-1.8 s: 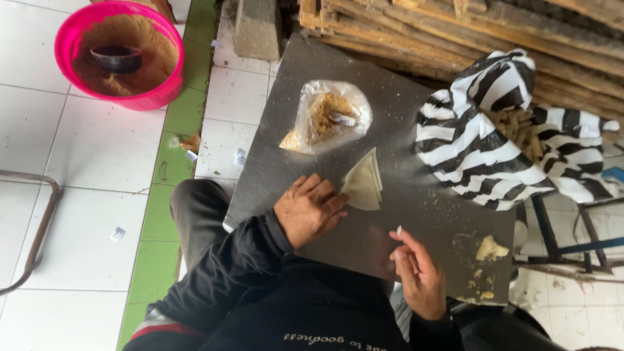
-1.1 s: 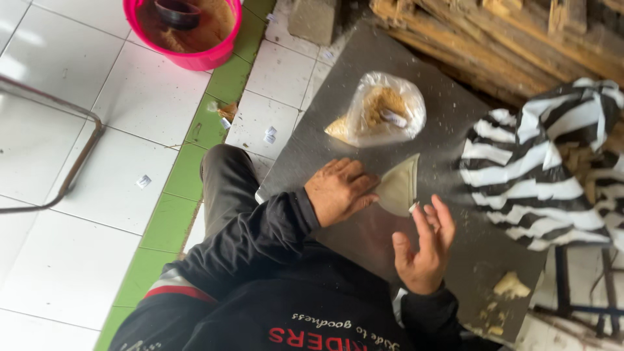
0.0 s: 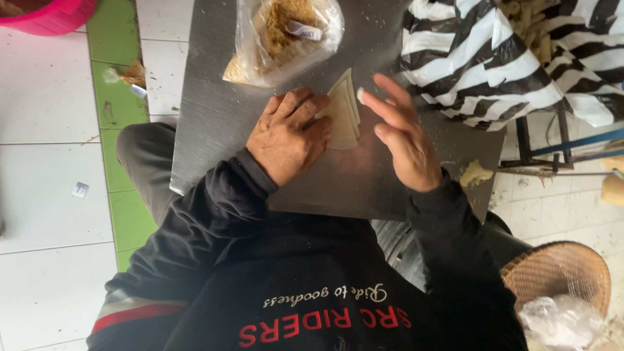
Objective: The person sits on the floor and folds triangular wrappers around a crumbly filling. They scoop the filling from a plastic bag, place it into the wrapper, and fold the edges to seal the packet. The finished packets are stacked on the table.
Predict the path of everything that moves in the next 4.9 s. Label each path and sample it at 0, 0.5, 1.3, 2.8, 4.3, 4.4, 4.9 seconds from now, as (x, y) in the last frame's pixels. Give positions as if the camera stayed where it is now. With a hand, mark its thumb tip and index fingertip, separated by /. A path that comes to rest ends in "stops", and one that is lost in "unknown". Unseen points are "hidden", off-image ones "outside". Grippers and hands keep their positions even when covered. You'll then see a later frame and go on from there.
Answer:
left hand: (323, 140)/(328, 122) (315, 129)/(323, 111) (311, 128)/(322, 105) (312, 130)/(320, 111) (309, 133)/(320, 110) (306, 133)/(315, 112) (285, 148)/(286, 118)
right hand: (386, 130)/(367, 100) (365, 119)/(341, 94) (380, 94)/(329, 92) (360, 123)/(333, 99) (365, 187)/(386, 162) (364, 201)/(390, 178) (368, 215)/(400, 178)

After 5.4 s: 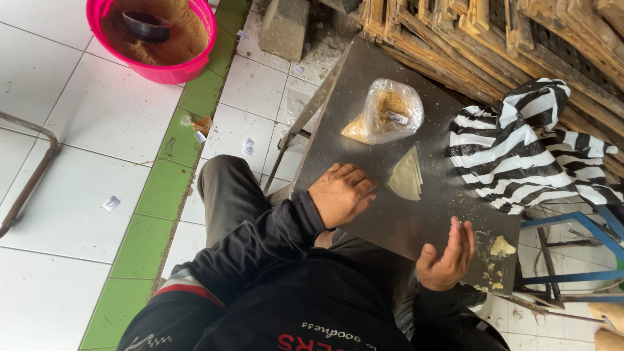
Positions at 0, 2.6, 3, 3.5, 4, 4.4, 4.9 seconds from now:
thick stack of triangular wrappers: hidden hidden hidden (263, 153) (349, 163) (355, 161) (327, 151)
left hand: (369, 199)/(371, 184) (242, 109)/(239, 110) (213, 122)/(210, 123) (264, 155)/(260, 151) (347, 160)/(352, 143) (347, 175)/(353, 156) (320, 153)/(324, 142)
right hand: (427, 244)/(455, 222) (455, 283)/(474, 264) (454, 266)/(475, 249) (442, 248)/(463, 233) stops

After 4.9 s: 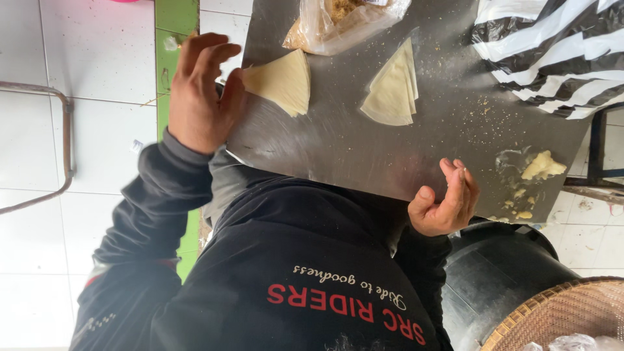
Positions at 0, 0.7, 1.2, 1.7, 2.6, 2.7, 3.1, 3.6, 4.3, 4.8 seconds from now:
small white plastic scoop: (363, 1) (363, 1) (363, 1) outside outside outside outside (395, 26) hidden hidden
left hand: (238, 75)/(236, 57) (316, 129)/(320, 113) (352, 67)/(335, 24) (341, 39)/outside (333, 30)/outside (333, 29)/outside (332, 27)/outside (348, 119)/(359, 90) (352, 133)/(370, 104) (350, 134)/(369, 106)
right hand: (428, 185)/(460, 166) (406, 99)/(411, 71) outside outside outside outside outside (409, 34)/(425, 5) (403, 105)/(399, 88) (413, 112)/(400, 92)

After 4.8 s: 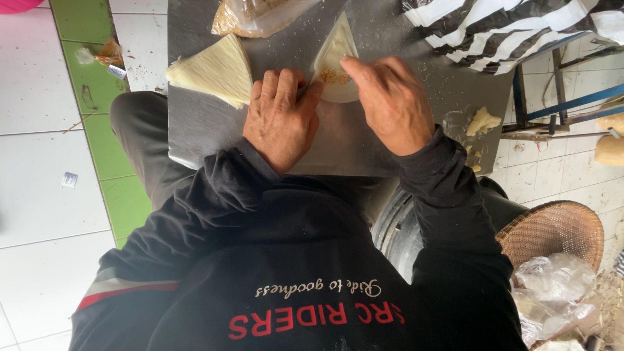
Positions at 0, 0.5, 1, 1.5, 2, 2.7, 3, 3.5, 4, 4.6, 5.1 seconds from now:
single triangular wrapper: (335, 64) (335, 64) (335, 64) (335, 64) (335, 64) (335, 64) (336, 69) (339, 72) (340, 66) (342, 60) (350, 49)
left hand: (306, 110)/(319, 79) (304, 114)/(319, 81) (302, 113)/(315, 80) (300, 113)/(314, 80) (306, 103)/(311, 89) (311, 98)/(300, 93) (315, 95)/(303, 95) (320, 91)/(309, 95) (321, 100)/(321, 93) (314, 95)/(319, 88) (316, 83)/(332, 68)
right hand: (363, 79)/(347, 59) (361, 78)/(342, 51) (367, 77)/(340, 44) (365, 78)/(344, 45) (371, 29)/outside (373, 43)/outside (358, 98)/(392, 57) (354, 97)/(398, 57) (342, 98)/(377, 56) (338, 103)/(362, 53) (346, 96)/(347, 50)

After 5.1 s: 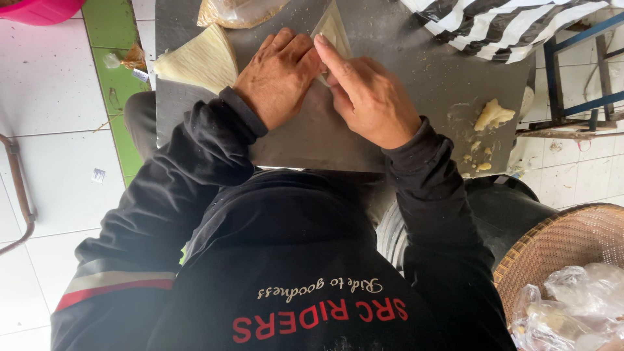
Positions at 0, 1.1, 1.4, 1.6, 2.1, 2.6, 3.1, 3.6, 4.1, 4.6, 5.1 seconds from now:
single triangular wrapper: (331, 39) (327, 51) (325, 54) (327, 51) (330, 49) (332, 48) (328, 49) (329, 48) (331, 45) stops
left hand: (304, 77)/(319, 60) (314, 51)/(315, 35) (318, 60)/(319, 52) (319, 68)/(317, 61) (317, 59)/(318, 51) (320, 62)/(319, 56) (319, 56)/(321, 49) (319, 57)/(322, 48) (321, 56)/(324, 50) (319, 58)/(324, 37) (322, 54)/(323, 32)
right hand: (334, 88)/(323, 38) (342, 60)/(330, 24) (335, 68)/(325, 27) (339, 65)/(333, 21) (340, 64)/(336, 43) (341, 65)/(340, 22) (339, 61)/(337, 21) (338, 60)/(336, 18) (344, 56)/(338, 19) (340, 56)/(333, 17) (348, 52)/(337, 11)

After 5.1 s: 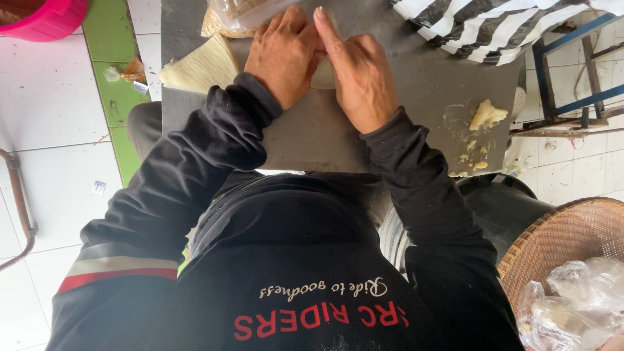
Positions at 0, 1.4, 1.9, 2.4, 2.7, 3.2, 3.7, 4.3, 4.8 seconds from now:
single triangular wrapper: (323, 45) (319, 34) (319, 22) hidden hidden hidden hidden hidden hidden
small white plastic scoop: hidden hidden hidden hidden outside outside outside (331, 16) hidden
left hand: (314, 56)/(314, 35) (303, 94)/(308, 74) (299, 91)/(302, 72) (296, 92)/(299, 77) (281, 56)/(263, 28) outside outside (288, 72)/(293, 33) (304, 93)/(309, 63)
right hand: (339, 54)/(325, 14) (344, 49)/(336, 11) (343, 24)/outside outside outside outside outside (343, 22)/(344, 11) (351, 69)/(348, 58)

